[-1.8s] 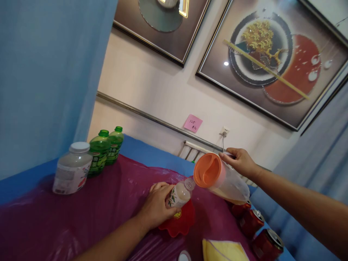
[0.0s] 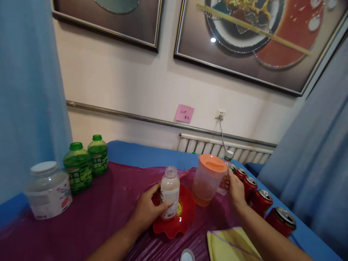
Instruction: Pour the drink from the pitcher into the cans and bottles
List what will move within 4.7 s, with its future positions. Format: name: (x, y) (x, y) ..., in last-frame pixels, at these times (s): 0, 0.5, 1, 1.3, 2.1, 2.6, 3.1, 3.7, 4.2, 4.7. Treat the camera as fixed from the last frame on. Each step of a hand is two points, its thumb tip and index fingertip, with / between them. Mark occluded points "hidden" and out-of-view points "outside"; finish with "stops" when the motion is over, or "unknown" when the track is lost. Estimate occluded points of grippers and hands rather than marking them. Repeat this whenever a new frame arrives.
small bottle with white and black label: (170, 194) (169, 193) (170, 193) (168, 194) (174, 200) stops
white bottle cap: (187, 256) (187, 256) (185, 242) (192, 174) (190, 188) (191, 189) (192, 190) (194, 192) (191, 188) (192, 189)
left hand: (170, 203)/(168, 185) (171, 200)/(167, 185) (170, 202)/(165, 183) (168, 203)/(164, 182) (173, 214)/(174, 189) (172, 217)/(175, 191) (173, 215)/(177, 191) (175, 218)/(178, 192) (174, 216)/(175, 190) (174, 216)/(176, 190)
right hand: (228, 169)/(226, 180) (196, 247)/(193, 235) (178, 247)/(176, 224) (195, 173)/(194, 173) (191, 195)/(191, 182) (192, 197)/(192, 182) (193, 198)/(191, 182) (190, 197)/(193, 187) (197, 199)/(197, 179) (193, 202)/(196, 179)

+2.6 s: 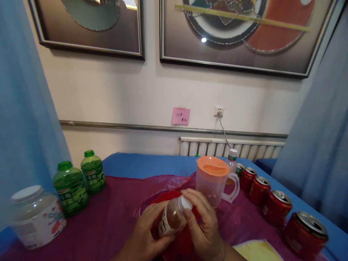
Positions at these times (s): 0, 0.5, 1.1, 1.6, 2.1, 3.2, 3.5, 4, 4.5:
right hand: (187, 213)/(184, 196) (187, 214)/(183, 196) (183, 215)/(187, 200) (192, 215)/(189, 191) (187, 220)/(189, 190) (191, 213)/(192, 193) (188, 213)/(188, 196) (187, 214)/(187, 196) (185, 215)/(187, 195)

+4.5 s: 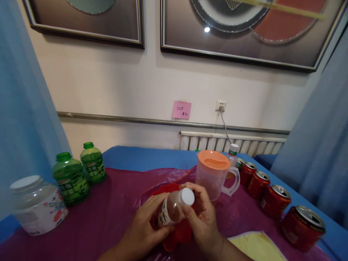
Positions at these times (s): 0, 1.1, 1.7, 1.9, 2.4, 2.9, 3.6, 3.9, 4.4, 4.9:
right hand: (184, 206)/(187, 188) (181, 211)/(188, 192) (185, 209)/(192, 187) (191, 209)/(191, 185) (191, 209)/(191, 186) (188, 211)/(188, 189) (185, 210)/(190, 188) (190, 209)/(188, 189) (188, 209)/(190, 188) (187, 212)/(189, 195)

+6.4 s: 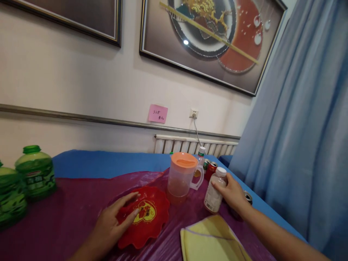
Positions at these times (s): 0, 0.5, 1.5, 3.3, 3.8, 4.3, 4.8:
small bottle with white and black label: (215, 191) (205, 173) hidden (205, 174) stops
small bottle with white and pink label: outside outside outside outside outside outside (142, 191)
white bottle cap: (221, 172) (208, 160) hidden (209, 162) stops
white bottle cap: outside outside outside outside outside outside (157, 186)
left hand: (137, 209)/(137, 195) (135, 211)/(137, 197) (133, 210)/(136, 197) (39, 238)/(35, 227) unknown
right hand: (213, 181)/(217, 175) (199, 166)/(204, 165) unknown

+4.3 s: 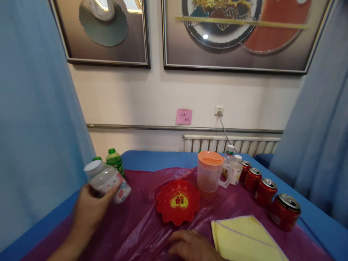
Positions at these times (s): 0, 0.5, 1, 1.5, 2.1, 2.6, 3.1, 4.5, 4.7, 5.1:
small bottle with white and pink label: (109, 182) (176, 180) (176, 186) (177, 187) (177, 186) (176, 186) (176, 186) stops
white bottle cap: (93, 167) (188, 175) (195, 186) (194, 187) (195, 187) (195, 187) (195, 187) (197, 189) (197, 189) (200, 186)
left hand: (119, 181)/(106, 182) (174, 186)/(173, 170) (173, 190)/(180, 177) (172, 191)/(180, 179) (172, 191)/(179, 179) (172, 190)/(179, 179) (173, 190)/(179, 179) (174, 190)/(181, 179) (174, 190)/(180, 178) (176, 188)/(173, 174)
right hand: outside/(165, 257) (196, 189)/(196, 179) (195, 192)/(195, 188) (194, 193)/(194, 189) (195, 194)/(194, 188) (195, 194)/(195, 186) (196, 195)/(195, 186) (195, 195)/(196, 184) (197, 197)/(197, 184) (201, 193)/(200, 182)

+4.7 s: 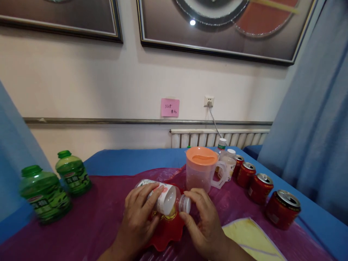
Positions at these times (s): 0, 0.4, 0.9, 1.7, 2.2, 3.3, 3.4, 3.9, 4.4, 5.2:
white bottle cap: (185, 204) (189, 201) (188, 254) (187, 257) stops
left hand: (155, 206)/(163, 189) (157, 203)/(153, 184) (160, 200)/(151, 185) (161, 205)/(155, 186) (160, 205)/(153, 187) (163, 213)/(158, 192) stops
right hand: (186, 214)/(184, 196) (190, 209)/(189, 194) outside/(192, 255) (220, 163)/(224, 163) unknown

